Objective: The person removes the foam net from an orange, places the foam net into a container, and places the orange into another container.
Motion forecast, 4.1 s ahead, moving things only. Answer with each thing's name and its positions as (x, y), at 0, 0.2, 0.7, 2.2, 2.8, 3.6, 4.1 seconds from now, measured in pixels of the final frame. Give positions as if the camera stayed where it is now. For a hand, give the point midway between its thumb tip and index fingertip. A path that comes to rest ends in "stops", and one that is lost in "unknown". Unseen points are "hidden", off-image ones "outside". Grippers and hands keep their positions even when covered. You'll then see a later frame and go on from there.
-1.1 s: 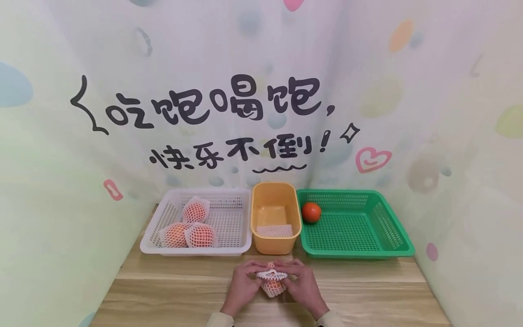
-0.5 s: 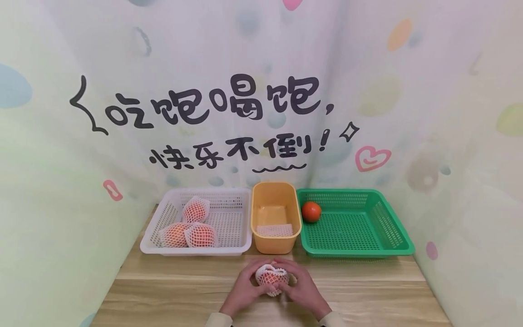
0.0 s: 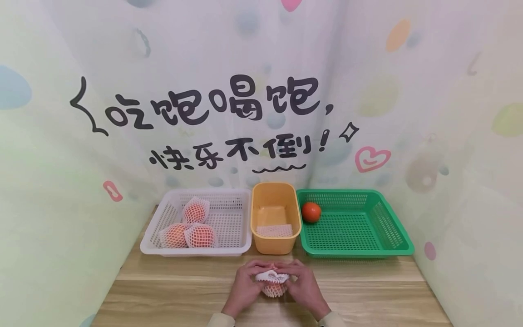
white foam net: (273, 282) (273, 279) (274, 281) (269, 267) (268, 250) (275, 209) (279, 208)
left hand: (272, 273) (272, 273) (273, 278) (268, 264) (263, 248) (268, 205) (271, 206)

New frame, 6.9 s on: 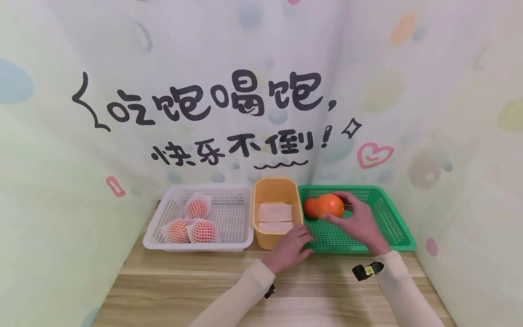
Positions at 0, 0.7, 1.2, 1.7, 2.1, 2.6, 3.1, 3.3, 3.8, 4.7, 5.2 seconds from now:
orange: (329, 207) (334, 197) (336, 199) (334, 205) (332, 207) stops
left hand: (313, 246) (316, 249) (315, 249) (315, 250) (315, 250) (315, 250) (315, 251) (315, 251) (317, 250) (299, 234) (264, 220)
right hand: (326, 204) (331, 192) (334, 195) (332, 202) (330, 205) (330, 204) (331, 199) (331, 197) (329, 201) (305, 241) (306, 247)

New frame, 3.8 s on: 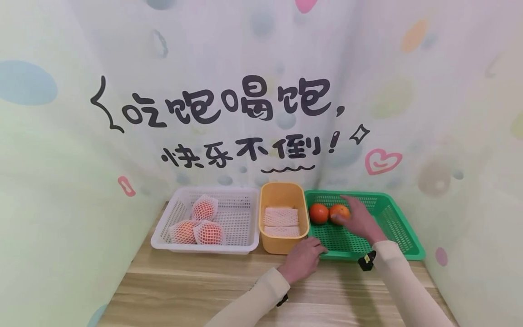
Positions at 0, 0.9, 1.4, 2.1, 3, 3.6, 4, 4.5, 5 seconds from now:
orange: (209, 233) (209, 233) (209, 233) (209, 233) (212, 235) (215, 228) (219, 222) (229, 222) (246, 232)
white foam net: (208, 233) (208, 233) (208, 233) (208, 233) (214, 235) (217, 228) (221, 223) (231, 222) (248, 232)
left hand: (323, 254) (305, 237) (270, 223) (232, 222) (217, 237) (221, 230) (225, 221) (233, 219) (246, 226)
right hand: (336, 206) (311, 246) (311, 252) stops

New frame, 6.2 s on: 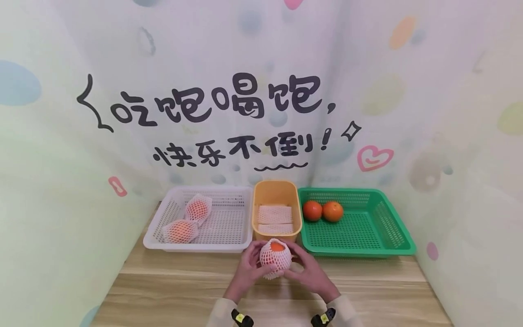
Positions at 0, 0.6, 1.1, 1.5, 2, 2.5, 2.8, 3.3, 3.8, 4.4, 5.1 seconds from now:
orange: (275, 257) (276, 267) (277, 270) (276, 272) (276, 273) (277, 273) (276, 270) (275, 274) stops
white foam net: (275, 259) (276, 269) stops
left hand: (271, 253) (274, 262) (273, 266) (272, 267) (272, 266) (272, 262) stops
right hand: (279, 255) (277, 264) (278, 265) (278, 266) (280, 264) (281, 261) (278, 262) (277, 264) stops

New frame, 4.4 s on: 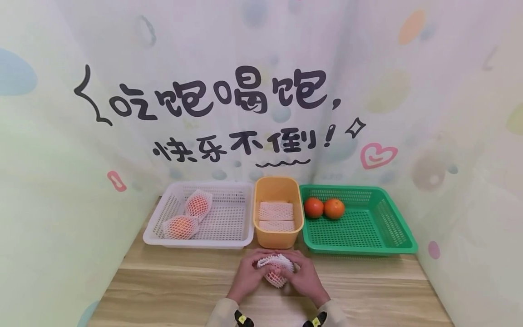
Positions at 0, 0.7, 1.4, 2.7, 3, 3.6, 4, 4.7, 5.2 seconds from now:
white foam net: (276, 269) (276, 268) (278, 267) (274, 258) (271, 252) (270, 233) (276, 213) (281, 215) (280, 221)
left hand: (274, 261) (276, 258) (275, 262) (270, 255) (267, 251) (264, 231) (266, 211) (268, 211) (276, 211)

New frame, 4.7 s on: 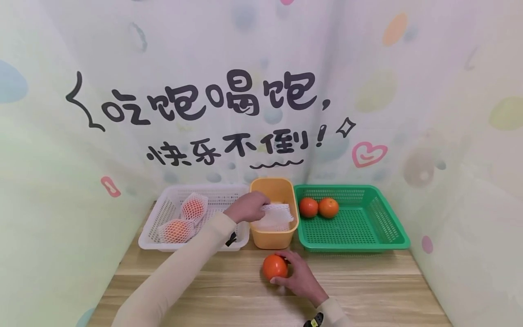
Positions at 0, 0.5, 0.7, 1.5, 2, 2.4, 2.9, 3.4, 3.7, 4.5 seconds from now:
orange: (275, 268) (275, 268) (275, 268) (284, 260) (301, 239) (316, 224) (331, 209) (343, 198) (347, 197) (349, 203)
left hand: (263, 211) (271, 212) (272, 207) (271, 209) (277, 221) (293, 240) (310, 253) (313, 247) stops
right hand: (271, 265) (272, 265) (272, 265) (281, 258) (300, 237) (316, 221) (332, 205) (345, 193) (347, 193) (349, 200)

